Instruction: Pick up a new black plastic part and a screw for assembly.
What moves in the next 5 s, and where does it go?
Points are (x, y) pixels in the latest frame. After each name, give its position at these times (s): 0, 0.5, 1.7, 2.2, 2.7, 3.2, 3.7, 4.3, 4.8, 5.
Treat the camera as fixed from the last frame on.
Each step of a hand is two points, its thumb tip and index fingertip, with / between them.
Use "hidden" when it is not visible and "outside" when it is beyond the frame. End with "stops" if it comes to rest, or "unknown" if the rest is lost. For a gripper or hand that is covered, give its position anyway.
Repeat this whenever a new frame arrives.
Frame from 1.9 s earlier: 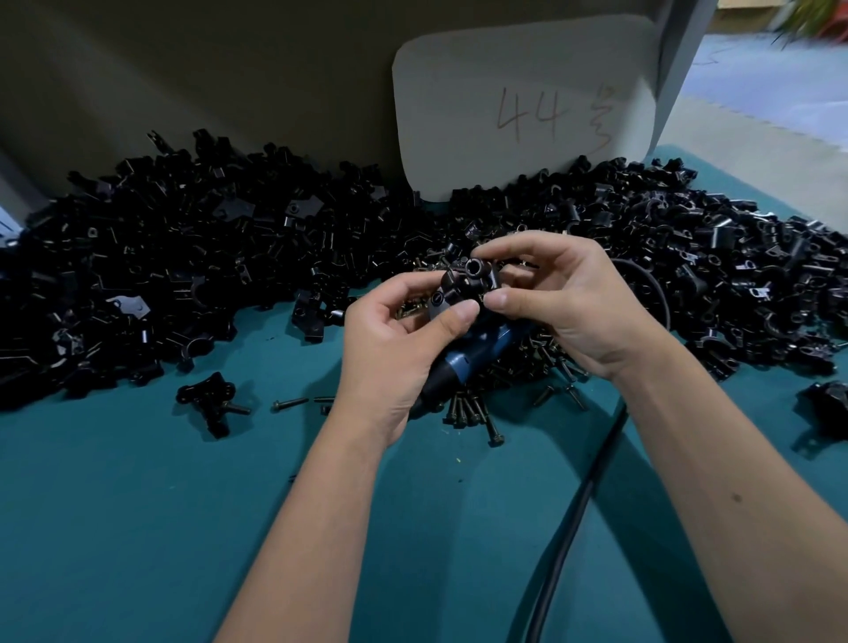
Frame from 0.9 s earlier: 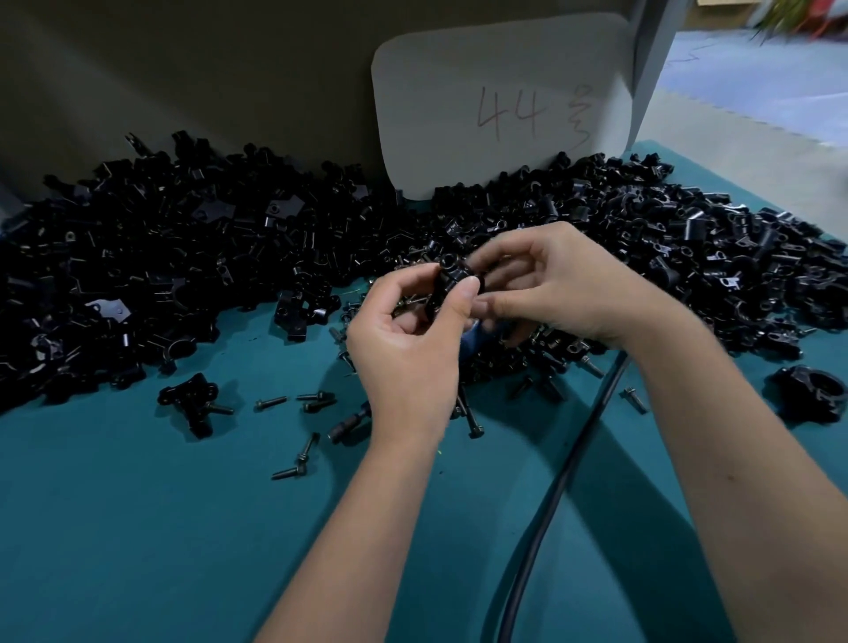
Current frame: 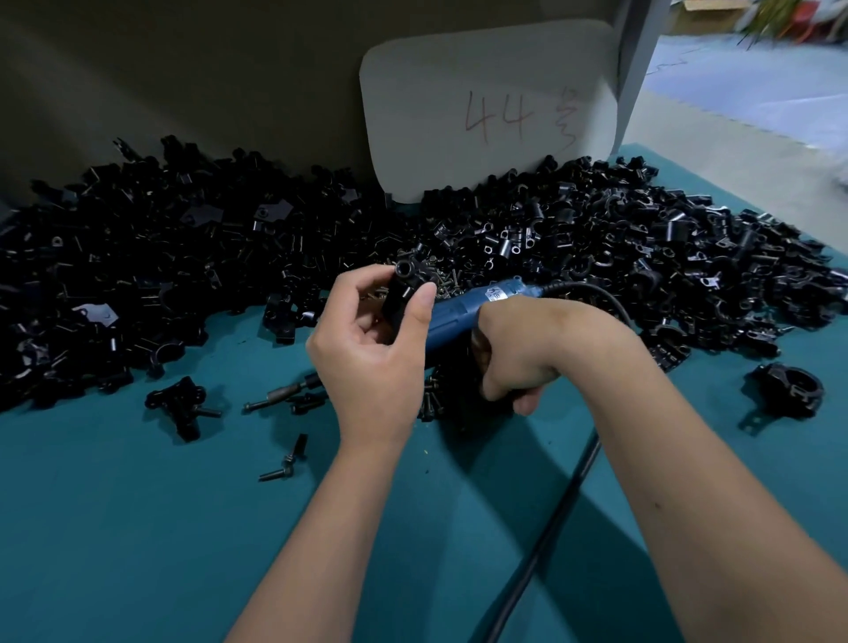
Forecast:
black plastic clamp: (407, 292) (425, 332) (408, 337) (449, 353) (456, 351) (463, 354) (471, 357) (467, 358) (458, 352) (462, 358)
small bunch of metal screws: (488, 378) (523, 267) hidden (499, 322) hidden hidden hidden hidden hidden hidden
left hand: (421, 283)/(396, 273) (425, 315)/(413, 322) (406, 333)/(396, 328) (459, 358)/(444, 348) (469, 357)/(456, 346) (462, 358)/(460, 338) (474, 364)/(473, 339) (469, 362)/(474, 342) (467, 356)/(458, 339) (487, 374)/(468, 348)
right hand: (489, 384)/(490, 376) (493, 243)/(496, 251) (452, 318)/(448, 326) (485, 329)/(492, 312) (471, 331)/(476, 331) (476, 337)/(471, 334) (468, 329)/(492, 351) (472, 335)/(478, 349) (475, 336)/(460, 331) (468, 336)/(483, 351)

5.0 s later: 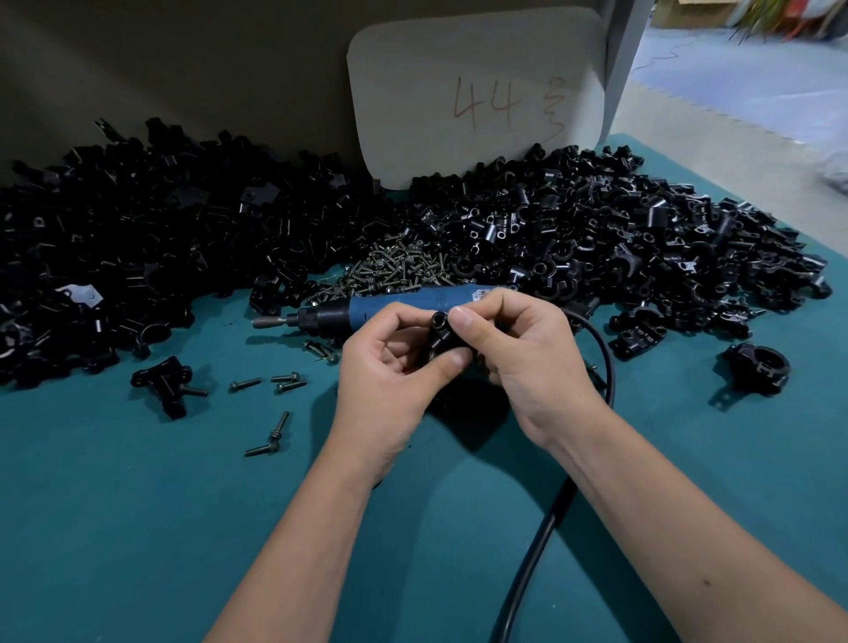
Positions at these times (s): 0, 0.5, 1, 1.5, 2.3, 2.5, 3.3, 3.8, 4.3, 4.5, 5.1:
black plastic clamp: (444, 335) (414, 330) (387, 308) (439, 329) (433, 326) (439, 326) (434, 325) (435, 326) (414, 345) (395, 341) (405, 325)
small bunch of metal screws: hidden hidden hidden (476, 352) hidden hidden hidden hidden hidden (465, 351) (450, 317)
left hand: (468, 352)/(450, 326) (442, 338)/(413, 321) (413, 316)/(390, 301) (468, 350)/(444, 323) (452, 341)/(442, 314) (456, 344)/(450, 315) (458, 344)/(447, 317) (462, 346)/(445, 321) (432, 315)/(430, 334) (408, 322)/(403, 324) (435, 306)/(423, 331)
right hand: (450, 314)/(464, 328) (466, 312)/(470, 324) (463, 308)/(461, 301) (480, 289)/(485, 298) (459, 296)/(450, 311) (455, 304)/(471, 322) (451, 306)/(441, 297) (462, 302)/(443, 299) (437, 319)/(428, 299) (410, 349)/(415, 318) (424, 336)/(434, 337)

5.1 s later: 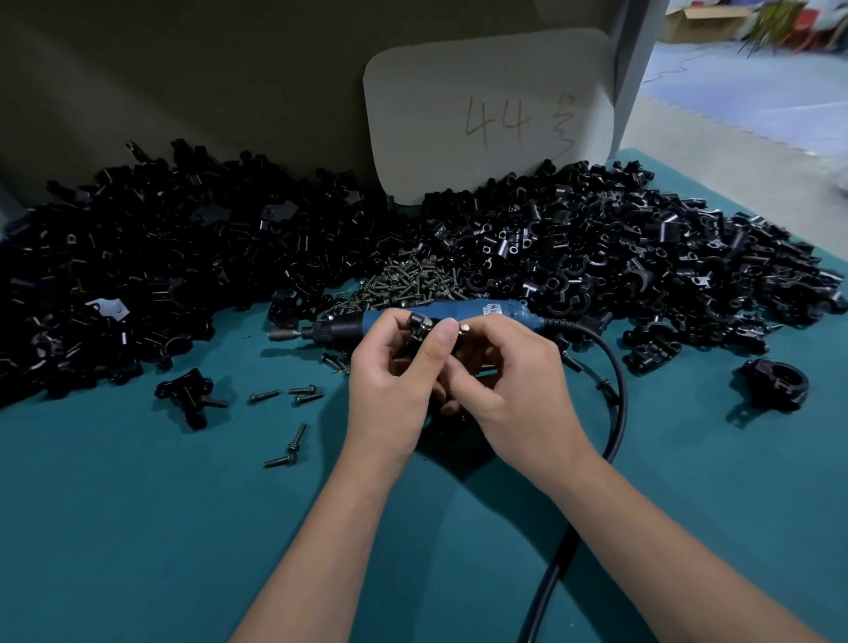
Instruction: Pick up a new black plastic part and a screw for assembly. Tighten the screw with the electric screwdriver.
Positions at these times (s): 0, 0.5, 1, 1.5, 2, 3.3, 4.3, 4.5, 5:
black plastic clamp: (421, 339) (405, 342) (434, 355) (447, 358) (420, 346) (352, 337) (409, 347) stops
blue electric screwdriver: (398, 313) (398, 313) (398, 313) (398, 313) (398, 313) (519, 266) (540, 188) (534, 191) (519, 201)
left hand: (452, 322)/(438, 346) (435, 327)/(424, 339) (467, 340)/(431, 355) (482, 358)/(457, 343) (452, 329)/(432, 351) (372, 310)/(377, 332) (420, 330)/(419, 350) (423, 332)/(420, 354) (421, 338)/(418, 352)
right hand: (440, 350)/(449, 351) (459, 355)/(439, 313) (451, 338)/(454, 350) (463, 319)/(476, 359) (493, 313)/(453, 364) (500, 216)/(515, 234) (539, 91)/(559, 111) (530, 90)/(549, 115) (516, 99)/(534, 136)

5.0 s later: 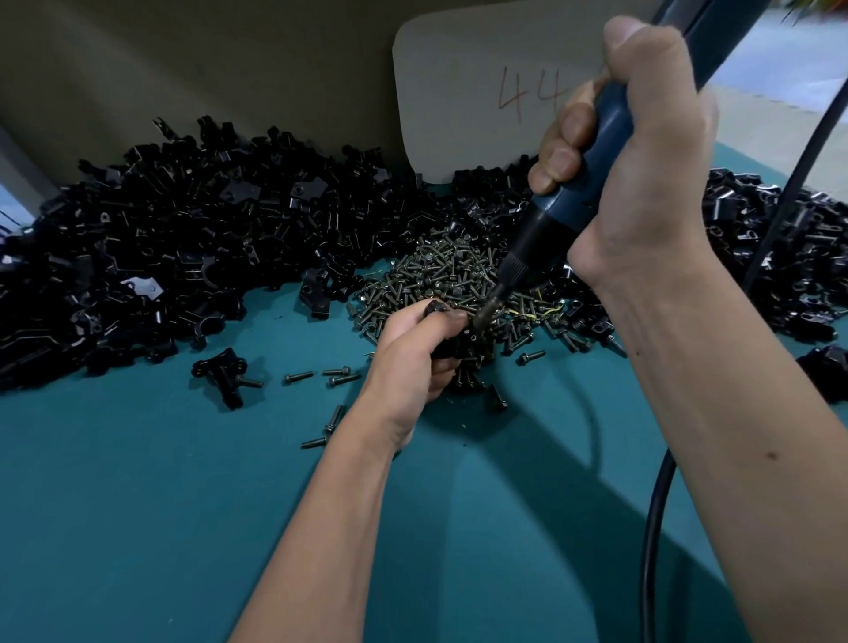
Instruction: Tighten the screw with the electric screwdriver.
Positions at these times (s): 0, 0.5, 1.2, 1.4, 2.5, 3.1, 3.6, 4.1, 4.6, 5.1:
blue electric screwdriver: (603, 159) (598, 165) (610, 173) (611, 171) (633, 149) (617, 149) (600, 145) hidden hidden hidden
left hand: (464, 318)/(462, 333) (465, 315)/(466, 333) (468, 317)/(469, 339) (468, 317)/(466, 342) (471, 312)/(480, 340) (475, 315)/(475, 343) (476, 306)/(470, 338) unknown
right hand: (588, 49)/(605, 92) (589, 61)/(601, 96) (596, 71)/(607, 114) (597, 70)/(607, 116) (606, 29)/(614, 96) (617, 35)/(622, 89) outside/(613, 78) unknown

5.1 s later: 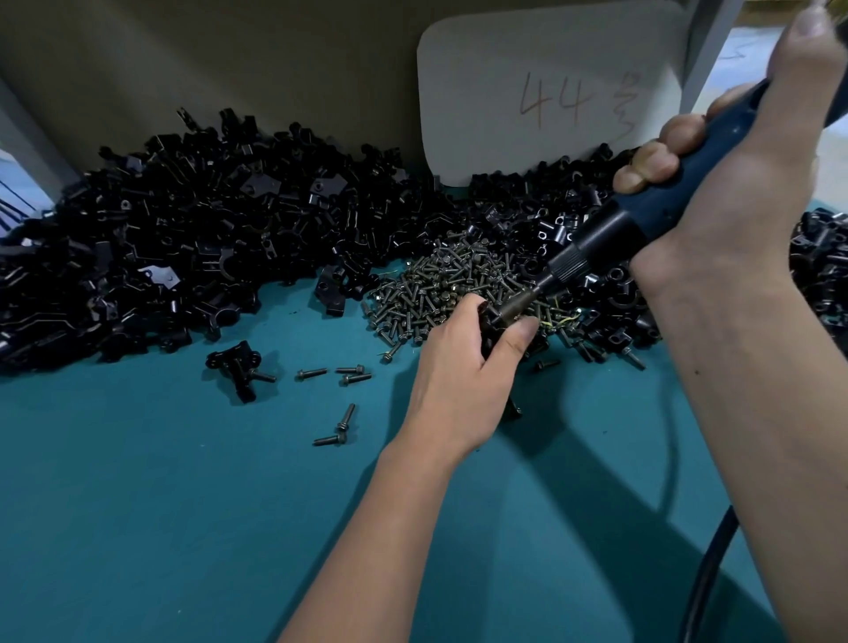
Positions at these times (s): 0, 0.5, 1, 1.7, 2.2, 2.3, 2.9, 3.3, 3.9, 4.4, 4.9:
black plastic clamp: hidden hidden hidden hidden hidden hidden hidden hidden (487, 330) (491, 332) (502, 339)
blue electric screwdriver: hidden hidden hidden hidden hidden hidden hidden hidden (696, 198) (695, 194) (706, 178)

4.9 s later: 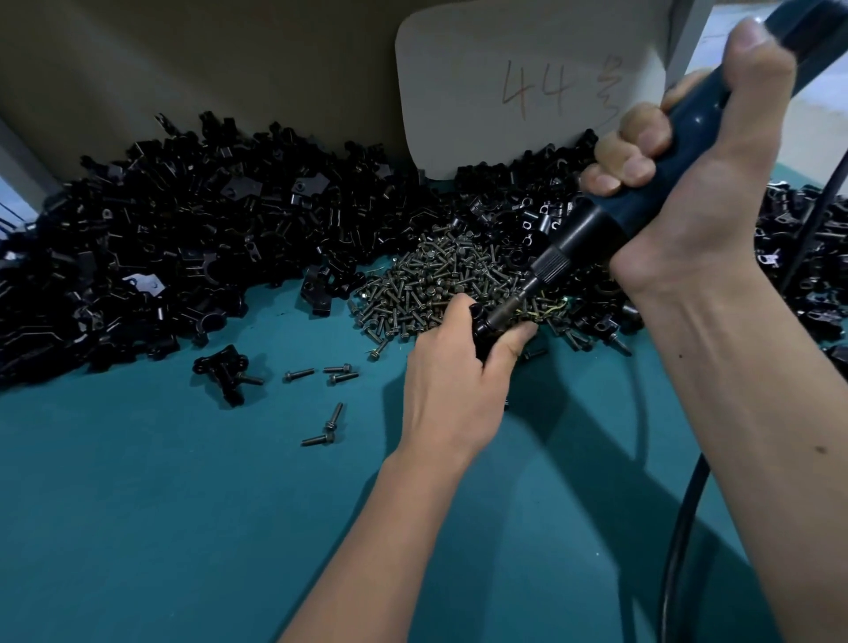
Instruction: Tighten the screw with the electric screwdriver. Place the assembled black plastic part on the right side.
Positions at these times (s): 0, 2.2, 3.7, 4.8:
black plastic clamp: (485, 331) (415, 311) outside outside
blue electric screwdriver: (673, 159) (670, 194) (453, 312) (453, 312)
left hand: (528, 320)/(481, 343) (386, 278)/(382, 330) outside (541, 283)/(571, 271)
right hand: (714, 47)/(679, 113) (696, 129)/(678, 168) outside (591, 239)/(617, 246)

